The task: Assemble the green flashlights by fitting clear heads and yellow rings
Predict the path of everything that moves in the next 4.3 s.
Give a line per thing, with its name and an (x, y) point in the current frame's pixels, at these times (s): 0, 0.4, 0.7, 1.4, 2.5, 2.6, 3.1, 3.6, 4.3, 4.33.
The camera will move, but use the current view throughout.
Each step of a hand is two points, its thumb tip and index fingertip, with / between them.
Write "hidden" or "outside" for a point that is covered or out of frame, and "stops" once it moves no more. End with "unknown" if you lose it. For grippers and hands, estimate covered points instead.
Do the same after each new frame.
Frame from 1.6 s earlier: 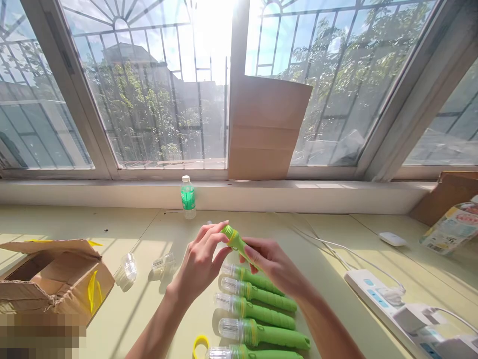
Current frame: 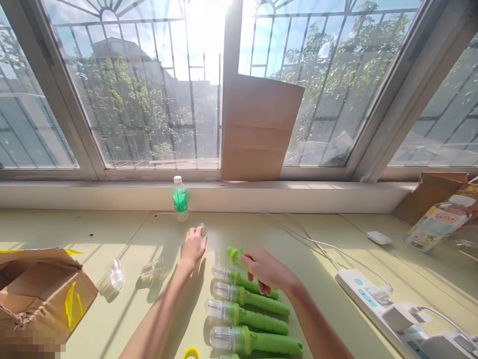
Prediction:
green flashlight body with yellow collar: (245, 262) (243, 256) (243, 252) (244, 247) (241, 252) stops
white LED insert: (202, 229) (207, 235) (216, 243) (229, 213) (227, 227) (227, 226) (214, 239) hidden hidden hidden
clear flashlight head: (152, 270) (152, 270) (152, 270) (152, 270) (211, 253) (209, 249) (204, 235) (208, 244) (208, 250) (208, 250)
left hand: (205, 238)/(205, 232) (210, 239)/(208, 237) (214, 237)/(215, 239) (220, 230)/(227, 231) (212, 260)/(212, 250) (210, 256)/(209, 247) (218, 245)/(211, 222) (219, 245)/(219, 235) (215, 242)/(213, 227) (216, 245)/(211, 224)
right hand: (239, 261)/(249, 273) (240, 253)/(240, 265) (240, 251)/(234, 246) (249, 236)/(233, 243) (231, 254)/(233, 256) (232, 256)/(234, 257) (230, 261)/(233, 265) (231, 256)/(229, 246) (236, 255)/(234, 251) (237, 255)/(235, 250)

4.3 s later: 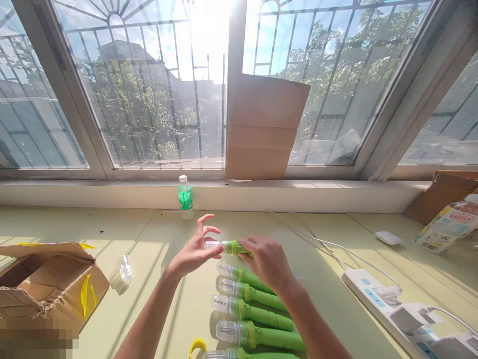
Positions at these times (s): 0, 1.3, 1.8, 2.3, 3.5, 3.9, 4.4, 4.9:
green flashlight body with yellow collar: (242, 249) (241, 246) (231, 251) (224, 266) (225, 272) (250, 255) (255, 272) (255, 272)
green flashlight body: (257, 256) (257, 256) (257, 256) (257, 256) (257, 256) (257, 256) (257, 256) (260, 242)
clear flashlight head: (214, 246) (218, 240) (215, 241) (214, 251) (216, 254) (229, 245) (228, 256) (228, 256)
left hand: (221, 242)/(216, 222) (220, 233)/(219, 238) (214, 220)/(209, 228) (213, 219)/(206, 237) (219, 220)/(210, 243) (203, 228)/(200, 233) (170, 256)/(166, 260) (211, 256)/(209, 258)
right hand: (242, 252)/(239, 247) (247, 248)/(240, 242) (233, 255)/(228, 253) (223, 264)/(224, 270) (217, 270)/(223, 283) (254, 259)/(249, 256) (266, 260)/(261, 252) (265, 252)/(263, 251)

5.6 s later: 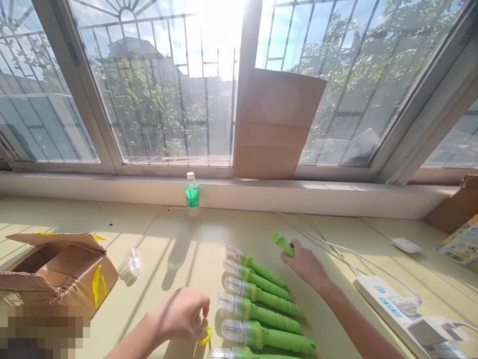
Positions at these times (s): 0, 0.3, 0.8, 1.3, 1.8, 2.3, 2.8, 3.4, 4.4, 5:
green flashlight body: (285, 245) (221, 242) (217, 242) (254, 232) (251, 232) (254, 234) (257, 236) (261, 238) (273, 236) (287, 235)
yellow ring: (205, 335) (200, 334) (205, 236) (219, 222) (224, 224) (225, 229) (227, 228) (226, 230) (227, 232) (232, 230)
left hand: (196, 333)/(205, 327) (189, 325)/(198, 325) (203, 236)/(206, 237) (221, 223)/(216, 226) (227, 227)/(226, 228) (228, 231)/(226, 229) (229, 233)/(223, 225) (230, 235)/(226, 228) (237, 244)/(223, 237) (237, 241)/(232, 236)
right hand: (283, 255)/(284, 252) (223, 253)/(226, 250) (215, 252)/(220, 253) (241, 246)/(244, 252) (244, 245)/(237, 238) (246, 247)/(237, 238) (246, 248)/(236, 238) (246, 248)/(236, 238) (243, 252)/(243, 259) (247, 249)/(243, 251)

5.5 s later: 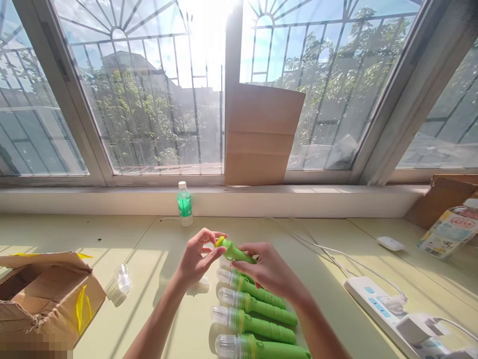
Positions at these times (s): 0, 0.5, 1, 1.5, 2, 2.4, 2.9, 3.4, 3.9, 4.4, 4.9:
yellow ring: (220, 241) (219, 241) (219, 238) (221, 233) (222, 234) (217, 232) (219, 237) (222, 237) (226, 233) (222, 239) (223, 240)
right hand: (234, 262)/(235, 269) (233, 258)/(239, 264) (233, 251)/(237, 265) (231, 255)/(234, 267) (232, 256)/(236, 257) stops

